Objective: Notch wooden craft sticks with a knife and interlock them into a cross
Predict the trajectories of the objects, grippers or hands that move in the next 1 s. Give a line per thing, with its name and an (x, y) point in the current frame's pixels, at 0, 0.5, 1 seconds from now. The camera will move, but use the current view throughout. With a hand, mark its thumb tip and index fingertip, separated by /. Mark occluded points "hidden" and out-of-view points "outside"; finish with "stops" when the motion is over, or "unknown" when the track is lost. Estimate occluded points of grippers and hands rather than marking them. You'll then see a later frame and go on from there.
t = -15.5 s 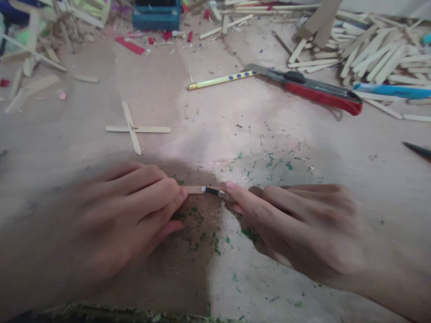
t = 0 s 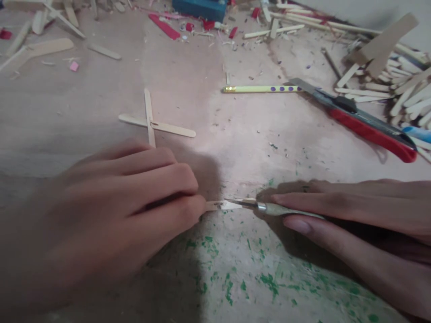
craft knife with pale handle: (276, 209) (276, 209) (266, 236)
right hand: (286, 217)/(268, 204) (277, 223)/(264, 197) (286, 234)/(244, 211)

